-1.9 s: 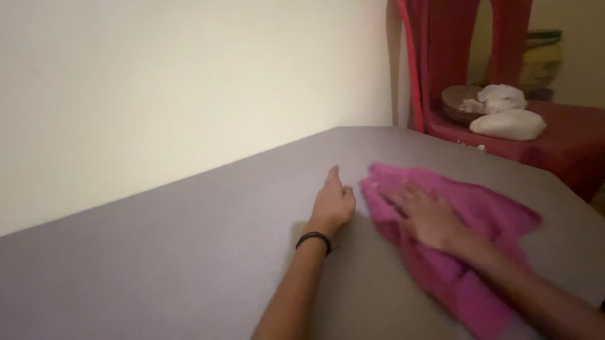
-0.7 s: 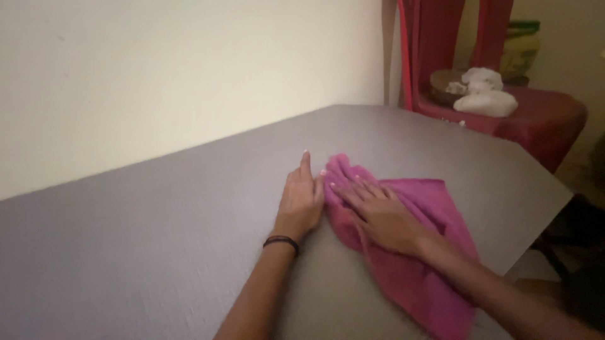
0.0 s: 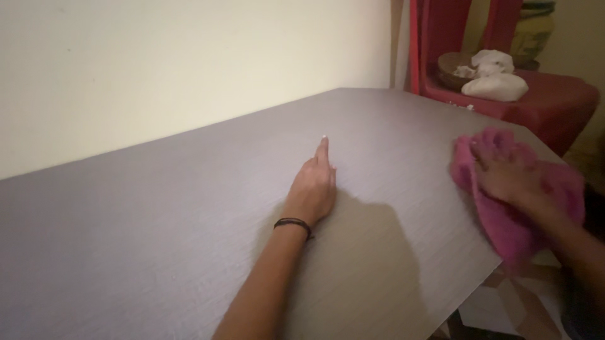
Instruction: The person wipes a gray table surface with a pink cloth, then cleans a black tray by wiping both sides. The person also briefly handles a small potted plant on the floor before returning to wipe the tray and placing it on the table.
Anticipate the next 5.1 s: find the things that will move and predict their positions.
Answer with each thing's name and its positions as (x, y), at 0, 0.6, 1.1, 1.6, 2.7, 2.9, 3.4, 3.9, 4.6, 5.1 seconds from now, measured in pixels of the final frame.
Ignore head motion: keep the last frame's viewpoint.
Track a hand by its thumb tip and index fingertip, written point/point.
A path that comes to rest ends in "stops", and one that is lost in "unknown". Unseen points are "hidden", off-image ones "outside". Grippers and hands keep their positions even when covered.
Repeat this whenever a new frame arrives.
pink cloth: (516, 191) (403, 228) (457, 189) (330, 225) (259, 230) (286, 206) (341, 175) (246, 224) (339, 166) (223, 215)
left hand: (333, 168)/(322, 138) (319, 185)/(302, 159) (259, 199)/(247, 179) (245, 183)/(237, 176) (170, 189)/(150, 184) (175, 192)/(152, 181) (164, 183)/(150, 182) (150, 179)/(134, 172) (132, 177)/(126, 173) (132, 170)/(125, 158)
right hand: (469, 166)/(472, 143) (325, 220)/(319, 190) (406, 153)/(416, 136) (261, 221)/(252, 187) (188, 230)/(180, 191) (238, 199)/(225, 175) (305, 148)/(318, 133) (181, 220)/(172, 191) (309, 143)/(324, 132) (161, 212)/(155, 189)

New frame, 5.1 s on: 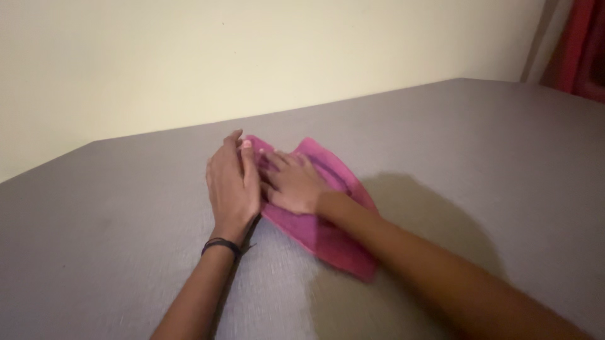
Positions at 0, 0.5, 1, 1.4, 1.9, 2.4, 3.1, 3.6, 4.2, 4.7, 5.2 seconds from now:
pink cloth: (314, 198) (430, 171) (317, 178) (276, 214) (424, 165) (274, 192) (430, 164) (328, 162) (256, 209) (319, 166) (193, 230)
left hand: (245, 144)/(238, 132) (191, 157)/(177, 152) (188, 157)/(175, 155) (175, 153)/(168, 155) (180, 158)/(165, 158) (181, 157)/(167, 159) (175, 183)/(155, 188) (151, 170)/(146, 176) (128, 174)/(122, 171) (116, 165)/(112, 171) (103, 166)/(105, 163)
right hand: (260, 186)/(256, 164) (394, 140)/(395, 118) (277, 150)/(290, 126) (226, 204)/(211, 176) (388, 137)/(402, 120) (225, 176)/(229, 148) (393, 135)/(402, 121) (286, 141)/(297, 112) (228, 206)/(214, 181) (285, 146)/(301, 122) (126, 236)/(131, 201)

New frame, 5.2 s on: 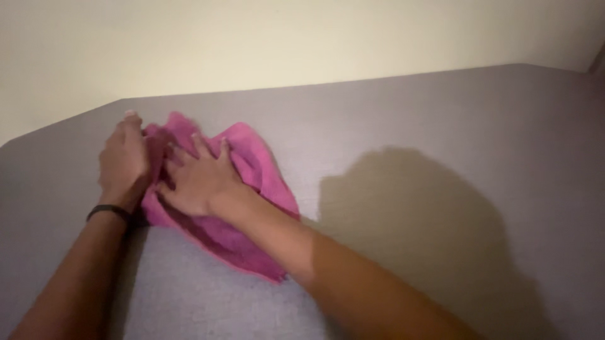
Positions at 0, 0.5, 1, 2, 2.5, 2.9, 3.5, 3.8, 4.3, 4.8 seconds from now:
pink cloth: (222, 191) (351, 143) (256, 171) (379, 133) (240, 175) (299, 161) (283, 147) (214, 190) (312, 149) (259, 142)
left hand: (139, 116)/(141, 116) (125, 114)/(135, 122) (147, 111)/(148, 121) (142, 113)/(136, 110) (151, 113)/(142, 111) (149, 139)/(129, 126) (114, 117)/(101, 125) (108, 109)/(102, 125) (74, 136)/(53, 131) outside
right hand: (159, 188)/(164, 155) (317, 120)/(324, 95) (181, 157)/(186, 122) (341, 97)/(357, 78) (179, 162)/(181, 137) (259, 138)/(249, 119) (235, 127)/(236, 96) (145, 181)/(138, 157) (266, 122)/(271, 103) (211, 124)/(219, 104)

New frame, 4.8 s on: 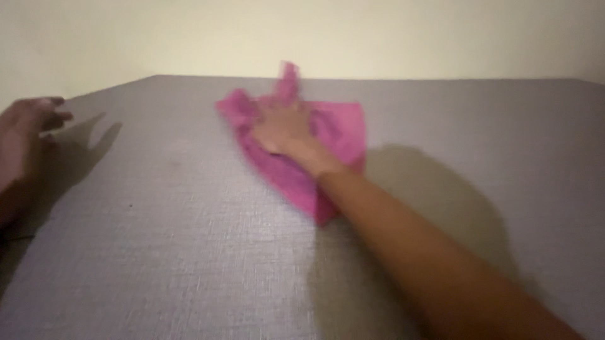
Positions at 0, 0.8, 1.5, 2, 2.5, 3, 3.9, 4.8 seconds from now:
pink cloth: (301, 144) (263, 143) (218, 178) (322, 132) (269, 129) (132, 170) (318, 158) (119, 244)
left hand: (38, 105)/(52, 103) (121, 125)/(109, 117) (153, 103)/(141, 103) (142, 122)/(125, 113) (145, 122)/(124, 109) (78, 113)/(69, 110) (114, 151)/(108, 139) (100, 148)/(89, 149)
right hand: (257, 123)/(265, 104) (234, 122)/(222, 110) (147, 162)/(142, 123) (295, 104)/(311, 86) (226, 104)/(239, 79) (75, 185)/(67, 164) (282, 140)/(286, 117) (48, 251)/(47, 225)

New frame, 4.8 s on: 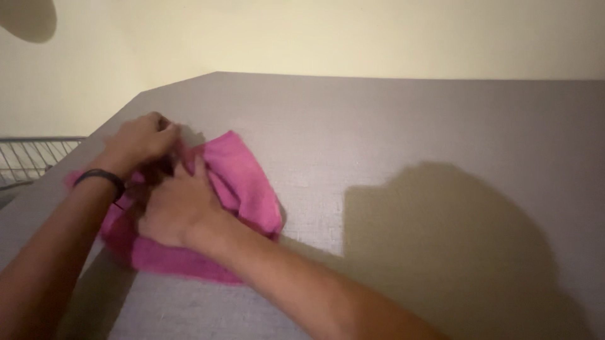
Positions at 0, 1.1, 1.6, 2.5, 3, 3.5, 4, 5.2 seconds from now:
pink cloth: (194, 212) (187, 195) (186, 245) (293, 214) (455, 178) (375, 210) (422, 194) (540, 181)
left hand: (174, 125)/(163, 126) (35, 145)/(43, 161) (137, 144)/(126, 139) (227, 165)/(220, 144) (230, 166)/(222, 144) (235, 169)/(226, 149) (326, 170)/(316, 145) (338, 173)/(333, 149)
right hand: (140, 212)/(136, 189) (111, 191)/(104, 164) (121, 250)/(131, 234) (238, 200)/(244, 169) (408, 151)/(423, 134) (335, 198)/(330, 153) (394, 168)/(390, 145) (502, 149)/(513, 131)

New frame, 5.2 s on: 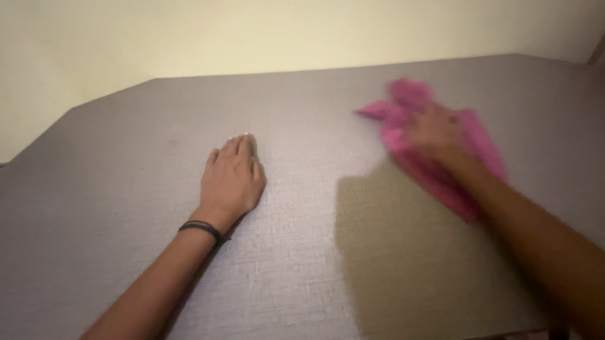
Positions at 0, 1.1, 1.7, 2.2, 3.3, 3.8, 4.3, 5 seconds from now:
pink cloth: (438, 148) (480, 208) (546, 167) (467, 133) (448, 108) (458, 98) (472, 95) (452, 69)
left hand: (252, 160)/(247, 136) (270, 165)/(262, 139) (320, 150)/(306, 124) (343, 113)/(333, 107) (372, 62)/(369, 43) (369, 56)/(368, 38) (371, 41)/(365, 20) outside
right hand: (405, 122)/(414, 105) (418, 179)/(398, 157) (504, 138)/(519, 113) (416, 107)/(412, 87) (402, 40)/(395, 20) (446, 23)/outside outside outside

